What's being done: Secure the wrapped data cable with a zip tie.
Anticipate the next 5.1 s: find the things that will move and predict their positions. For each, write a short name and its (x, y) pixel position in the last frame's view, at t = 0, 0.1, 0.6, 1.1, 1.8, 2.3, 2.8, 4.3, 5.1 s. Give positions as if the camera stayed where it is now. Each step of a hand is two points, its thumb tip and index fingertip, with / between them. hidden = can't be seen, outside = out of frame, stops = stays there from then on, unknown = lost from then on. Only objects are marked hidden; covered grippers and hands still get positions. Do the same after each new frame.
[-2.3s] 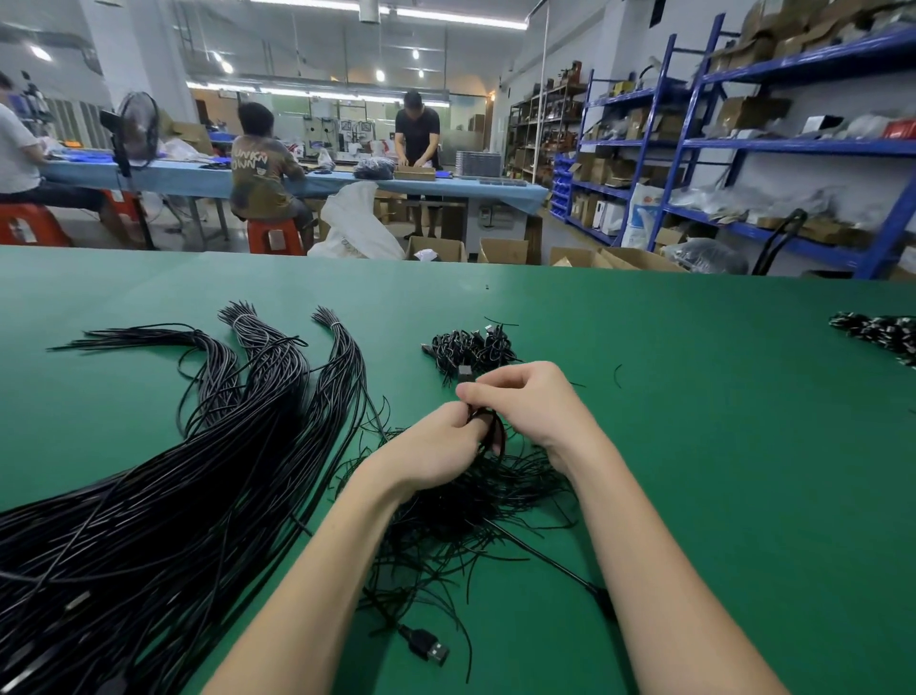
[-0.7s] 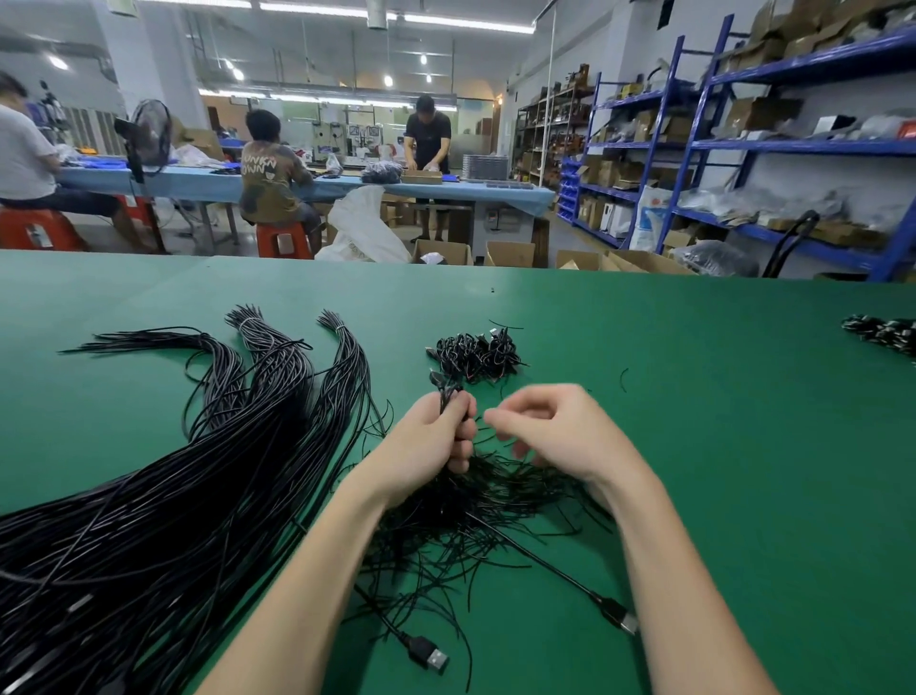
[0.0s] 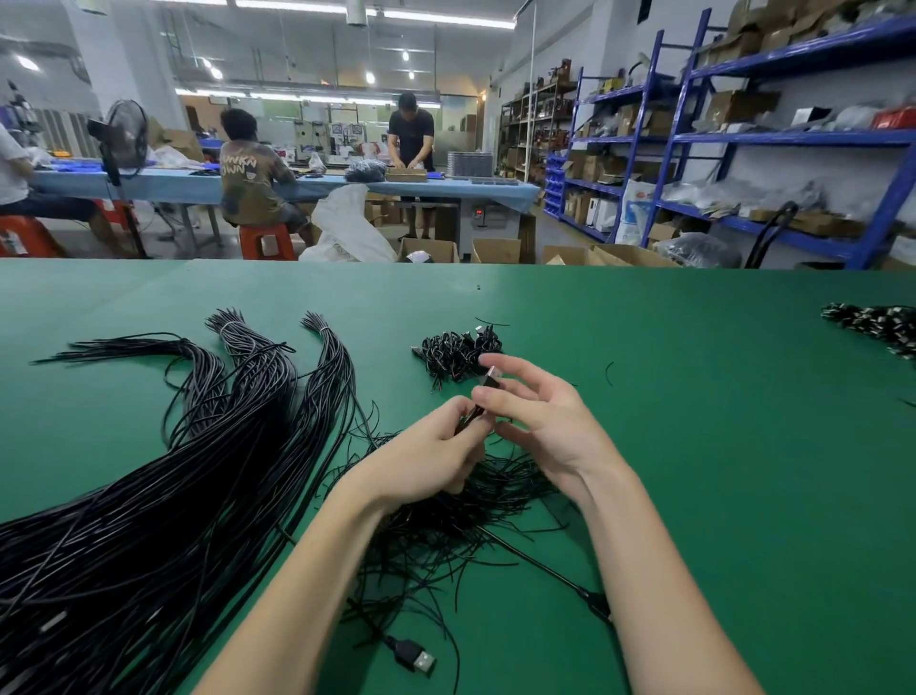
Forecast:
black USB data cable: (472, 410) (471, 412) (457, 411) (484, 418) (459, 444) (469, 432) (468, 437) (438, 426) (429, 402)
left hand: (497, 408)/(495, 421) (497, 410)/(490, 431) (487, 407)/(503, 420) (489, 456)/(490, 441) (473, 423)/(485, 436) (486, 405)/(464, 418) (500, 428)/(492, 418) (434, 381)/(439, 400) (431, 385)/(461, 386)
right hand: (469, 396)/(473, 367) (468, 400)/(474, 384) (463, 405)/(459, 384) (463, 426)/(463, 441) (466, 397)/(467, 430) (484, 386)/(479, 413) (476, 391)/(468, 413) (440, 456)/(440, 471) (489, 487)/(490, 486)

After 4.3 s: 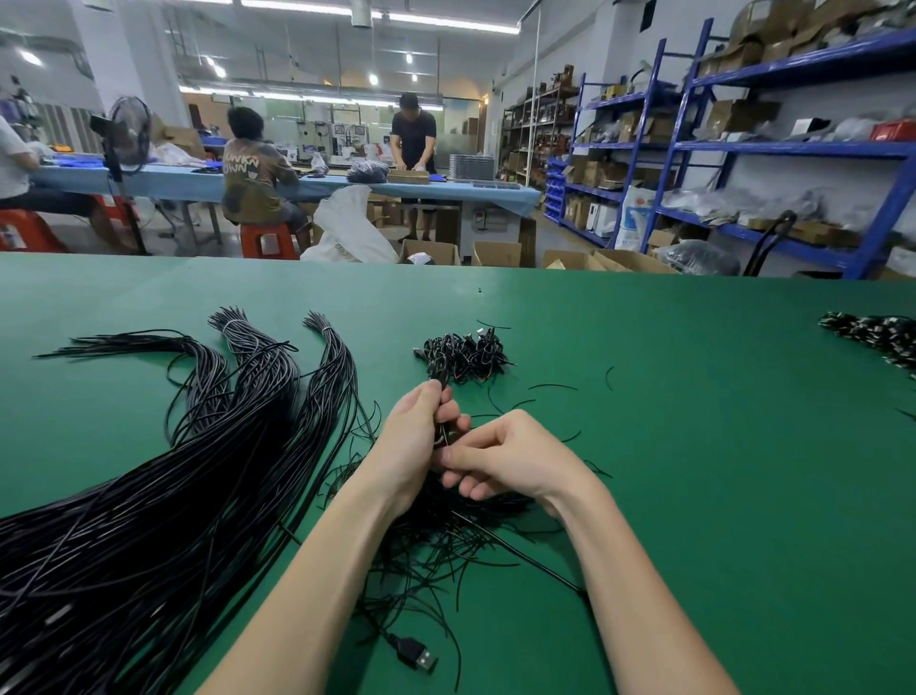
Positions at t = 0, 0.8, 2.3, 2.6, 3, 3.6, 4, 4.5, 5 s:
black USB data cable: (442, 427) (433, 403) (455, 406) (454, 411) (458, 409) (466, 399) (465, 401) (475, 400) (483, 389)
thin black twist tie: hidden (491, 488) (463, 425) (461, 421) (471, 400) (485, 384) stops
left hand: (439, 382)/(443, 401) (435, 386)/(465, 388) (454, 404)/(458, 383) (463, 409)/(460, 395) (477, 403)/(477, 392) (486, 396)/(485, 378) (492, 395)/(493, 377) (493, 404)/(506, 385) (482, 366)/(499, 368)
right hand: (443, 457)/(443, 472) (491, 489)/(492, 487) (475, 426)/(473, 419) (469, 441)/(466, 428) (468, 403)/(471, 407) (481, 395)/(483, 404) (478, 400)/(479, 405) (486, 403)/(486, 408) (479, 407)/(478, 398)

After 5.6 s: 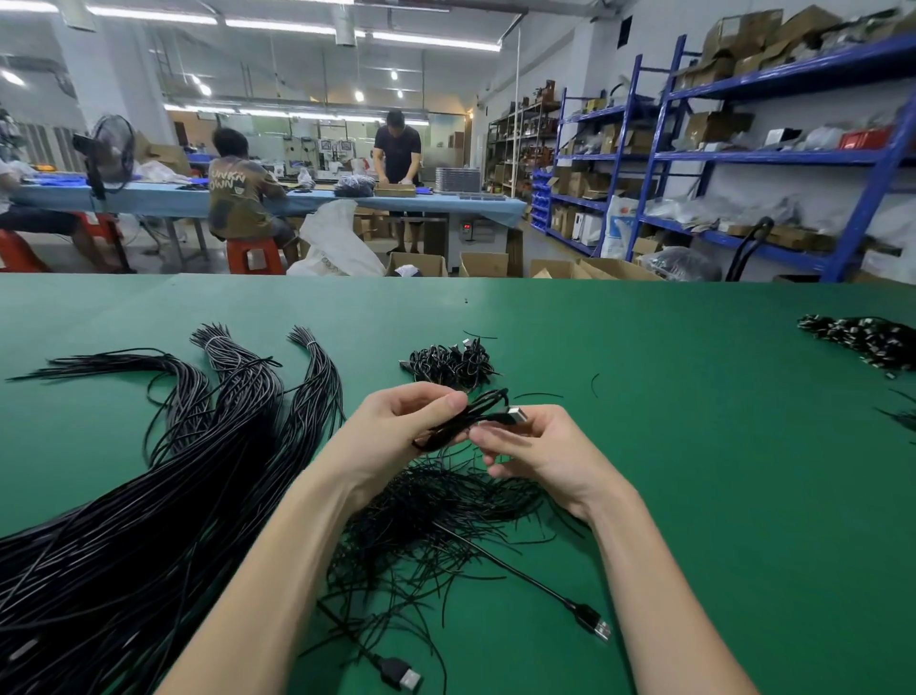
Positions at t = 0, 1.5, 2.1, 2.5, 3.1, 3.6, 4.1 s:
black USB data cable: (464, 418) (464, 460) (448, 471) (447, 472) (442, 451) (448, 429) (464, 418)
thin black twist tie: (468, 424) (475, 440) (467, 447) (466, 456) (455, 432) (453, 426) (463, 417)
left hand: (465, 403)/(471, 408) (479, 442)/(472, 451) (463, 455)/(464, 457) (467, 458)/(466, 455) (455, 437)/(460, 438) (456, 425)/(458, 421) (455, 424)/(452, 412)
right hand: (470, 437)/(462, 435) (482, 428)/(478, 435) (479, 450)/(472, 448) (476, 467)/(461, 459) (459, 439)/(454, 419) (448, 431)/(454, 431) (464, 412)/(472, 415)

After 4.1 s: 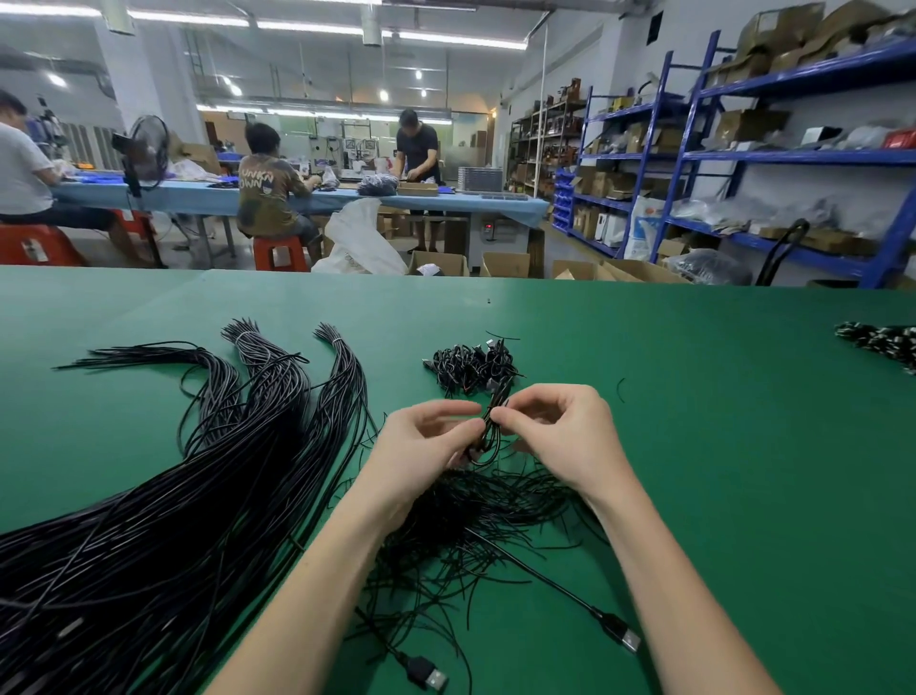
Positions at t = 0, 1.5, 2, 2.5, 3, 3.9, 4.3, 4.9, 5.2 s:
black USB data cable: (491, 418) (498, 423) (471, 431) (484, 430) (470, 427) (468, 422) (456, 421) (467, 419) (465, 420)
thin black twist tie: (490, 417) (495, 426) (474, 431) (490, 436) (476, 424) (475, 419) (466, 414) (476, 422) (472, 413)
left hand: (482, 424)/(479, 411) (481, 454)/(476, 464) (472, 436)/(477, 435) (494, 437)/(484, 423) (477, 429)/(477, 425) (474, 424)/(478, 425) (461, 420)/(467, 424) (472, 429)/(467, 417) (466, 417)/(459, 397)
right hand: (491, 412)/(499, 416) (495, 411)/(504, 417) (474, 433)/(477, 432) (491, 432)/(493, 438) (481, 430)/(481, 417) (481, 417)/(479, 428) (479, 422)/(471, 411) (478, 419)/(475, 429) (482, 415)/(480, 402)

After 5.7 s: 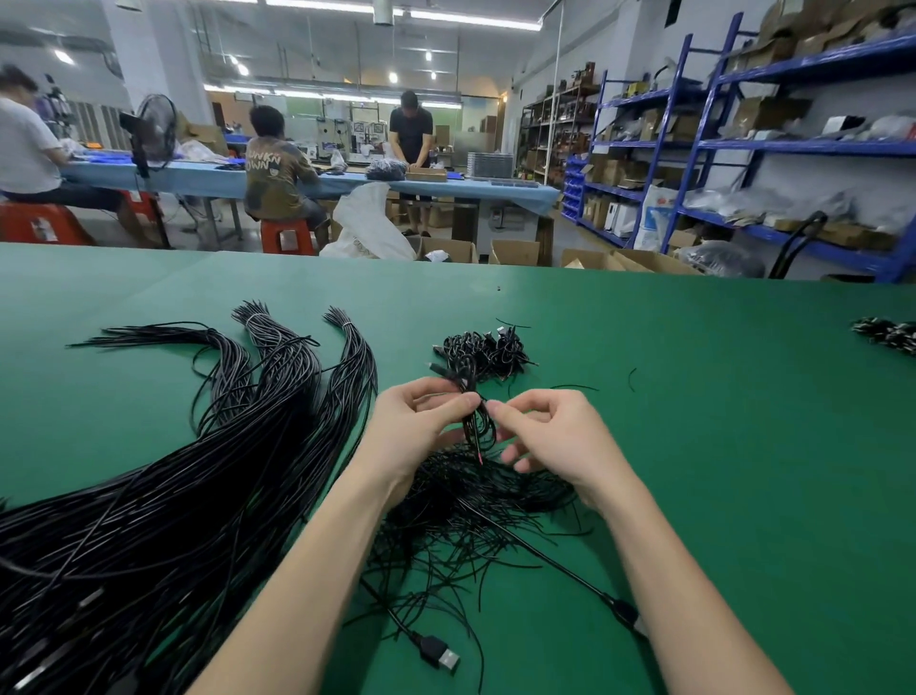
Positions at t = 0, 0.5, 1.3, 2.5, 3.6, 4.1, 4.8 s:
black USB data cable: (477, 408) (463, 404) (447, 405) (441, 392) (449, 405) (451, 406) (474, 391)
thin black twist tie: (481, 403) (465, 402) (450, 405) (445, 393) (454, 399) (459, 401) (474, 402)
left hand: (478, 401)/(467, 395) (465, 388)/(460, 389) (442, 374)/(448, 377) (442, 382)/(446, 382) (448, 402)/(456, 397) (458, 408)/(460, 402) (467, 407)/(473, 382)
right hand: (486, 403)/(493, 421) (456, 440)/(468, 448) (452, 434)/(452, 435) (448, 415)/(454, 402) (461, 403)/(459, 398) (466, 400)/(461, 404) (470, 414)/(469, 411)

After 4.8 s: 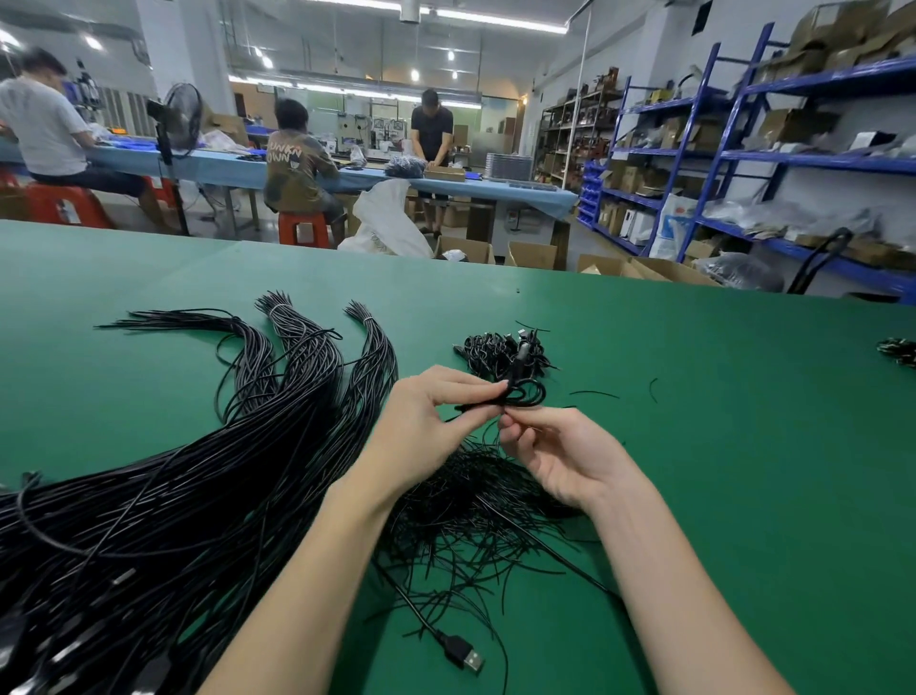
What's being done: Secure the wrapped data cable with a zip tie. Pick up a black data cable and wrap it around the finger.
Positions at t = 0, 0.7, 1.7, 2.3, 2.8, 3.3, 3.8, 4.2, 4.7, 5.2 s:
black USB data cable: (507, 393) (481, 404) (494, 405) (494, 400) (501, 348) (519, 354) (531, 358) stops
thin black twist tie: (504, 404) (486, 399) (498, 405) (495, 400) (503, 348) (522, 354) hidden hidden hidden hidden
left hand: (497, 408)/(504, 384) (486, 401)/(490, 404) (496, 403)/(494, 390) (486, 407)/(489, 388) (434, 392)/(443, 383) (435, 394)/(445, 391) (428, 413)/(434, 415) (378, 434)/(376, 426) (380, 433)/(359, 434) (383, 438)/(359, 427)
right hand: (500, 415)/(499, 413) (493, 403)/(489, 394) (499, 414)/(494, 418) (491, 415)/(500, 399) (507, 353)/(510, 342) (529, 348)/(525, 337) (503, 435)/(494, 434) (478, 457)/(472, 453) (472, 460)/(465, 461) (463, 459)/(459, 465)

